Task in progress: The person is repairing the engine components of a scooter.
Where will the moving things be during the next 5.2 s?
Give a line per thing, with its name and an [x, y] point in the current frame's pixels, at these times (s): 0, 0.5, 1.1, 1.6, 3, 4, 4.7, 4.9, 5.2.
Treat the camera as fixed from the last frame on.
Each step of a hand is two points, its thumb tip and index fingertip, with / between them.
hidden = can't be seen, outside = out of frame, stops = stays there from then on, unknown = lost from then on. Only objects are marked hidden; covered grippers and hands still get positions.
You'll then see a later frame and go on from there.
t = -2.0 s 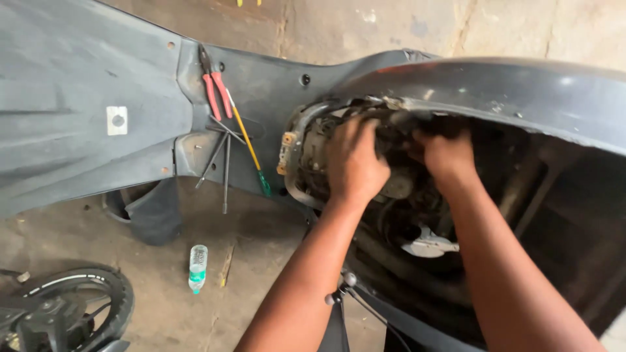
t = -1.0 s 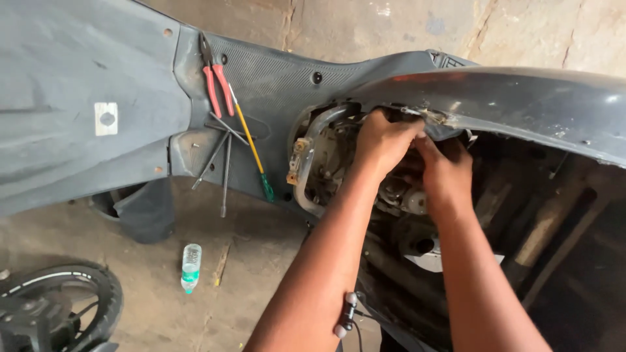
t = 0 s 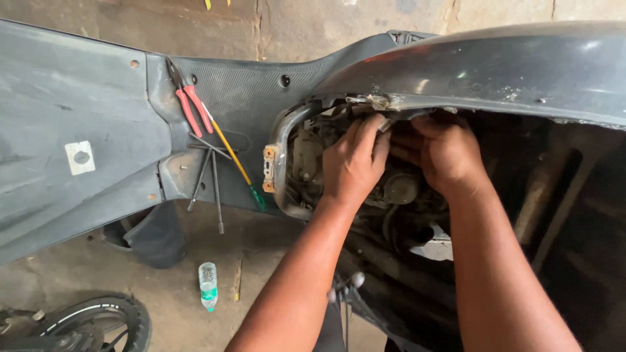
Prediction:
black rubber wiring boot: [416, 115] [410, 122] hidden hidden hidden [416, 131] [415, 125] [420, 117] [400, 114]
wire with white connector: [385, 125] [388, 129] [398, 126] [407, 124] [426, 132] [424, 148] [354, 164] [373, 135] [413, 151]
left hand: [385, 131]/[380, 114] [380, 110]/[373, 116] [391, 118]/[390, 115] [401, 113]/[394, 100] [373, 110]/[373, 115] [403, 146]/[398, 127] [341, 123]/[347, 130] [355, 144]/[360, 127] [409, 192]/[414, 155]
right hand: [417, 113]/[406, 101] [397, 130]/[399, 120] [399, 117]/[401, 108] [423, 109]/[405, 132] [414, 111]/[429, 101] [422, 112]/[430, 107] [436, 111]/[450, 102] [444, 111]/[440, 104] [438, 140]/[439, 133]

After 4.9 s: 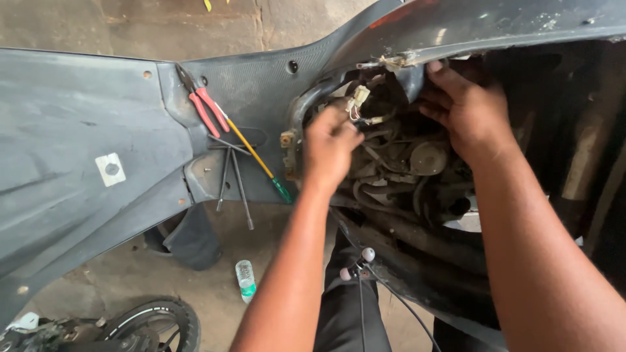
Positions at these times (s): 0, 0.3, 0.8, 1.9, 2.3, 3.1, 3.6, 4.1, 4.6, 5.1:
grey sleeved cable: hidden hidden hidden [367, 173] [375, 179] [378, 136] [353, 129] [333, 123] [335, 145] [337, 165]
black rubber wiring boot: [411, 80] [390, 82] [390, 82] [390, 82] [390, 82] [390, 82] [387, 92] [392, 94] [387, 95] [377, 89]
wire with white connector: [358, 100] [409, 114] [438, 144] [485, 130] [485, 130] [485, 130] [416, 122] [390, 120] [395, 117] hidden
left hand: [352, 121]/[354, 104] [413, 157]/[411, 119] [436, 175]/[445, 123] [359, 131]/[362, 152] [364, 88]/[362, 101] [335, 90]/[354, 81] [351, 133]/[353, 120] [334, 136]/[332, 129] [350, 85]/[343, 107] [343, 86]/[346, 95]
right hand: [434, 69]/[430, 63] [437, 103]/[437, 96] [477, 73]/[435, 74] [419, 157]/[464, 92] [421, 198]/[416, 192] [430, 142]/[424, 126] [350, 127]/[368, 106] [403, 142]/[402, 137] [396, 139]/[394, 131] [408, 129]/[408, 115]

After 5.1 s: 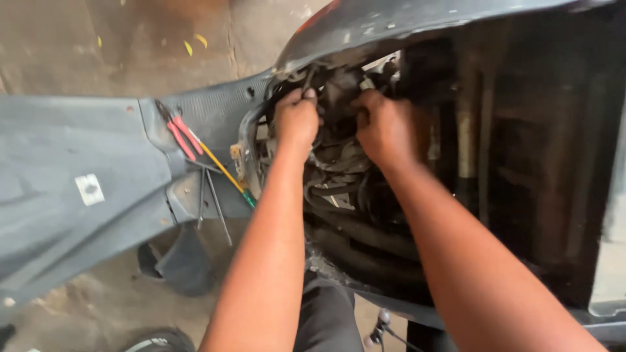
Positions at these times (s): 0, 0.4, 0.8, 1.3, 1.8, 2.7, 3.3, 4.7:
grey sleeved cable: [315, 159] [316, 165] [323, 166] [323, 123] [343, 133] [358, 154] [357, 154] [376, 103]
black rubber wiring boot: [340, 90] [341, 92] [344, 92] [325, 94] stops
left hand: [309, 90]/[315, 99] [305, 76]/[313, 92] [314, 86]/[320, 105] [249, 105]/[269, 104] [301, 168]/[313, 166] [347, 124]/[345, 131] [331, 113]/[328, 134] [360, 199]/[336, 178]
right hand: [361, 115]/[360, 104] [373, 115]/[361, 103] [372, 114]/[362, 102] [376, 139]/[375, 104] [383, 177]/[391, 170] [372, 194]/[374, 179] [379, 192]/[386, 187] [393, 179]/[405, 175]

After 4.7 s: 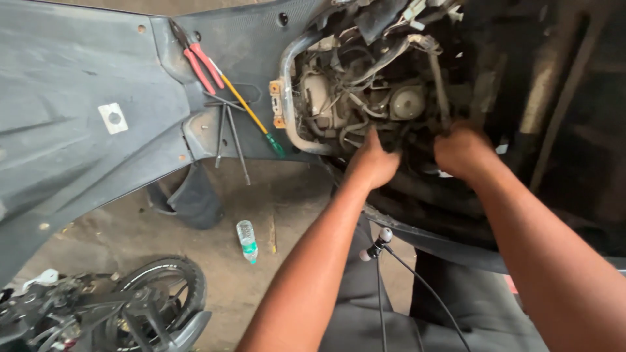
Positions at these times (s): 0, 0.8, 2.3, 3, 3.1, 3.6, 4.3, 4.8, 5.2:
grey sleeved cable: [430, 54] [404, 108] [461, 76] stops
left hand: [399, 154]/[375, 129] [347, 107]/[324, 81] outside outside outside outside outside outside outside
right hand: [438, 139]/[449, 137] [437, 177]/[441, 144] [383, 75]/[378, 79] [381, 65]/[374, 71] [381, 65]/[374, 72] [378, 76]/[374, 79] [379, 83]/[376, 82] stops

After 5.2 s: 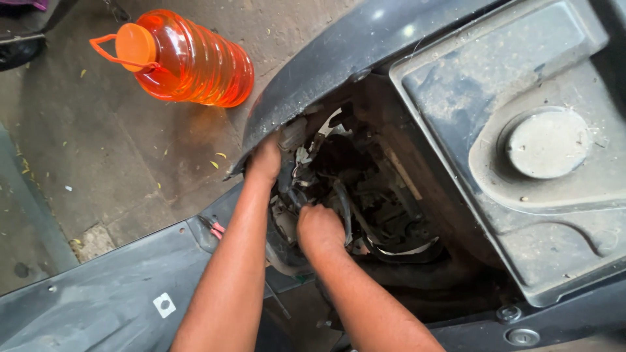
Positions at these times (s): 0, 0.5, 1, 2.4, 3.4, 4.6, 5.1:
grey sleeved cable: [344, 201] [344, 201] [344, 201] [344, 201] [344, 201] [344, 201] [315, 187]
black rubber wiring boot: hidden hidden hidden hidden [277, 143] [287, 151] [310, 149]
wire with white connector: [302, 155] [302, 155] [302, 155] [302, 155] [302, 155] hidden [303, 183]
left hand: [276, 129]/[275, 120] [273, 123]/[271, 109] [284, 131]/[273, 126] [288, 149]/[265, 127] [281, 154]/[264, 150] [299, 181]/[292, 164] [308, 193]/[311, 183]
right hand: [310, 218]/[313, 216] [306, 199]/[312, 194] [300, 102]/[304, 108] [291, 116]/[281, 108] [292, 146]/[306, 113] [294, 161]/[297, 157] [311, 138]/[310, 139]

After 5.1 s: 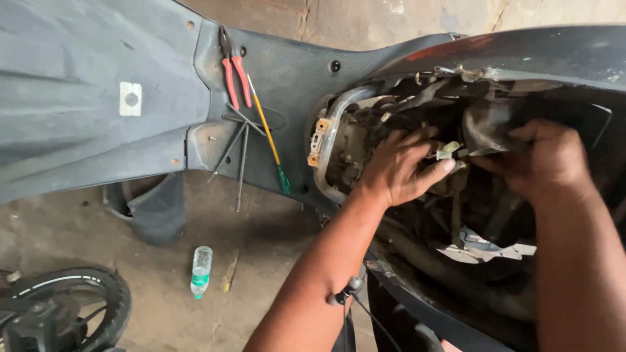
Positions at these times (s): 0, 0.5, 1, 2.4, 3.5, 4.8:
grey sleeved cable: [455, 168] [429, 163] [467, 124] [476, 194] hidden hidden
black rubber wiring boot: [489, 127] [484, 124] [490, 124] [508, 106] [513, 90] [546, 41]
wire with white connector: [448, 151] [435, 95] [435, 95] [435, 95] hidden hidden
left hand: [448, 168]/[436, 151] [379, 164]/[382, 158] [404, 117]/[402, 100] [477, 91]/[450, 104] [459, 72]/[457, 65] [482, 10]/[485, 13]
right hand: [521, 125]/[499, 117] [517, 127]/[505, 123] [527, 124]/[514, 120] [515, 129]/[531, 119] [521, 91]/[536, 77] [581, 44]/[586, 39]

